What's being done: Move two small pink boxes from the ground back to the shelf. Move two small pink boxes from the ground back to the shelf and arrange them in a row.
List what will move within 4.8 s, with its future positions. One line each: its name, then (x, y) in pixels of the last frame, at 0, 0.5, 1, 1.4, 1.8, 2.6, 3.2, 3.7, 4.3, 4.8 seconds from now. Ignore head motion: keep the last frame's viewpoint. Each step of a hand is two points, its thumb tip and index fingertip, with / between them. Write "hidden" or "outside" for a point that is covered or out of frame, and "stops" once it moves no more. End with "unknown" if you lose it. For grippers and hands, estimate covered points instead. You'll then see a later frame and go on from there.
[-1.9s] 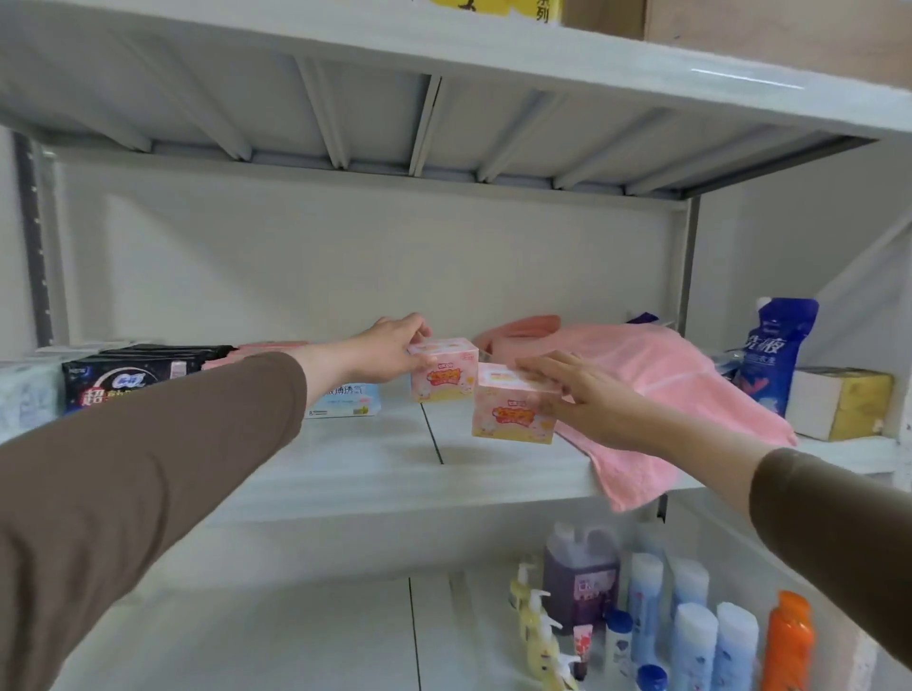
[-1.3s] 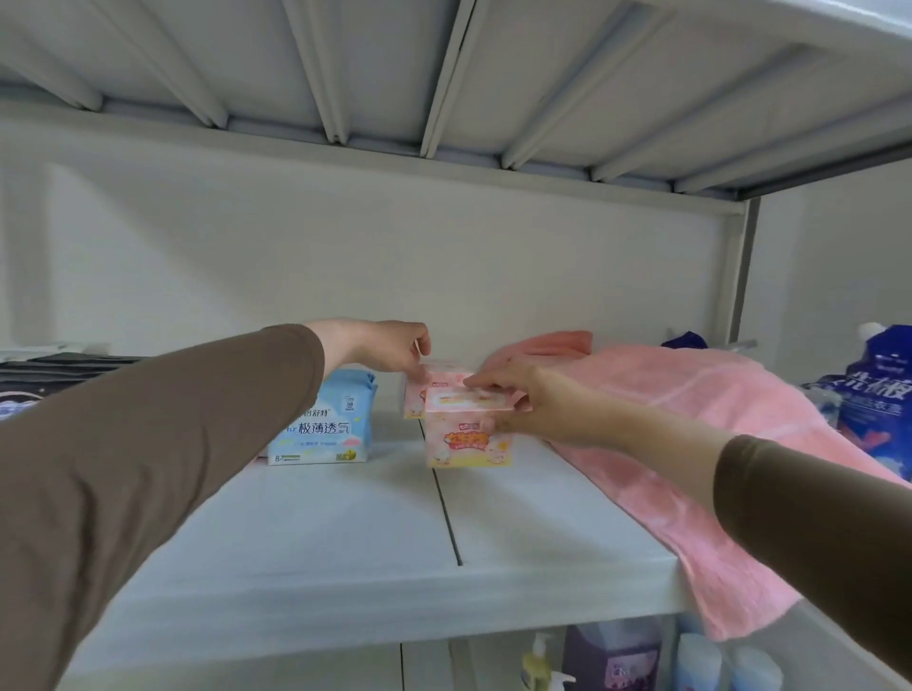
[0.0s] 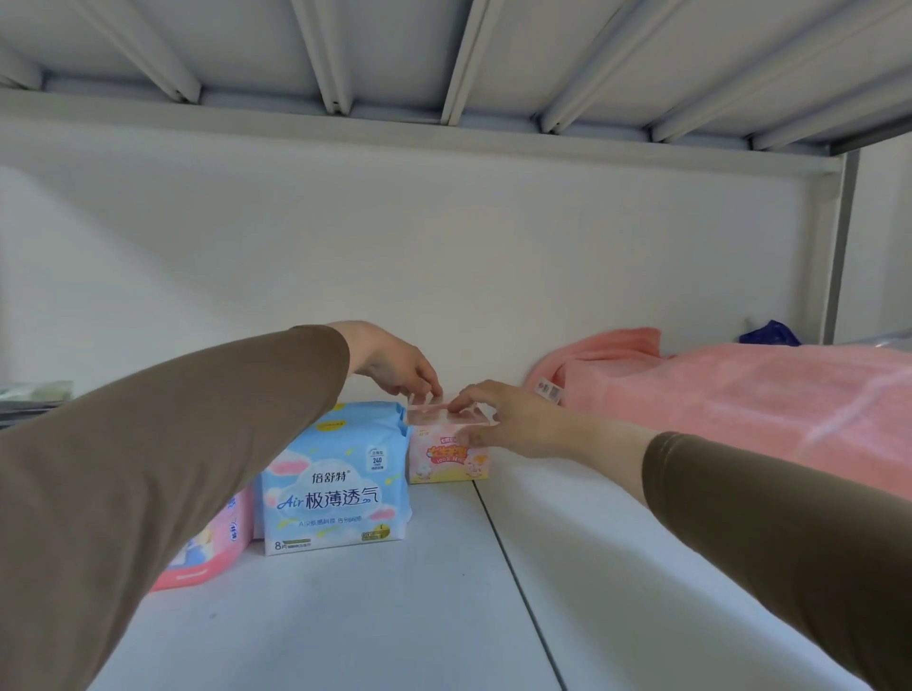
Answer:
left hand: (424, 389)/(435, 399) (416, 401)/(436, 396) (431, 396)/(443, 380) (440, 363)/(444, 335) (415, 417)/(429, 356) unknown
right hand: (457, 437)/(451, 409) (455, 432)/(450, 407) (456, 432)/(456, 394) (470, 398)/(483, 357) (478, 441)/(483, 383) unknown

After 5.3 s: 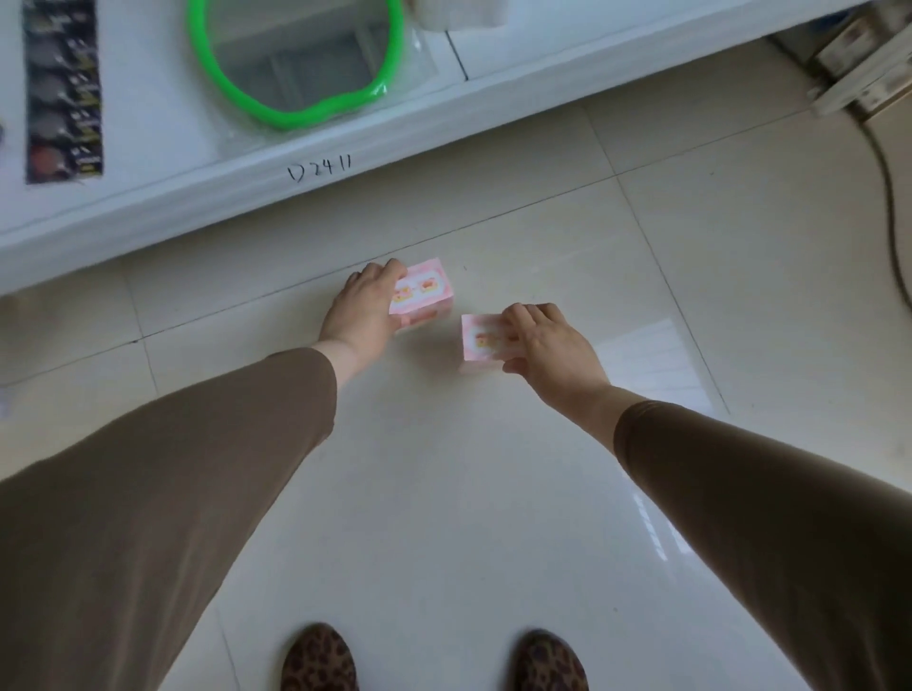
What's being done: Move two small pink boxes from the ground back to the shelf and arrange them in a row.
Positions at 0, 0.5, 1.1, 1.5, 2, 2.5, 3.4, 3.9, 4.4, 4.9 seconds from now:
left hand: (401, 319)/(402, 280) outside unknown

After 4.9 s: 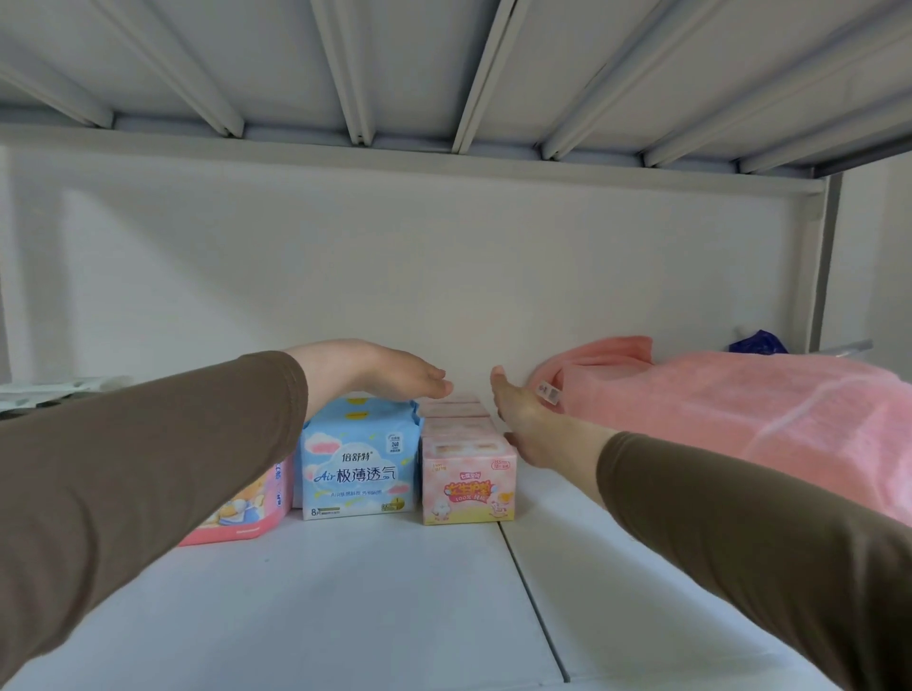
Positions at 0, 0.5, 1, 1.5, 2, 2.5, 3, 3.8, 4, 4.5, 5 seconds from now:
left hand: (451, 385)/(441, 371) (452, 388)/(440, 376) (438, 386)/(430, 381) (407, 420)/(387, 429) (392, 386)/(373, 381) (252, 361)/(257, 341) (107, 393)/(141, 369) (8, 336)/(68, 329) outside outside outside
right hand: (494, 360)/(499, 393) (490, 375)/(484, 401) (487, 372)/(471, 404) (480, 373)/(460, 414) (458, 352)/(471, 376) (342, 335)/(364, 320) (183, 404)/(223, 381) (155, 373)/(185, 368) (33, 358)/(80, 349) outside outside

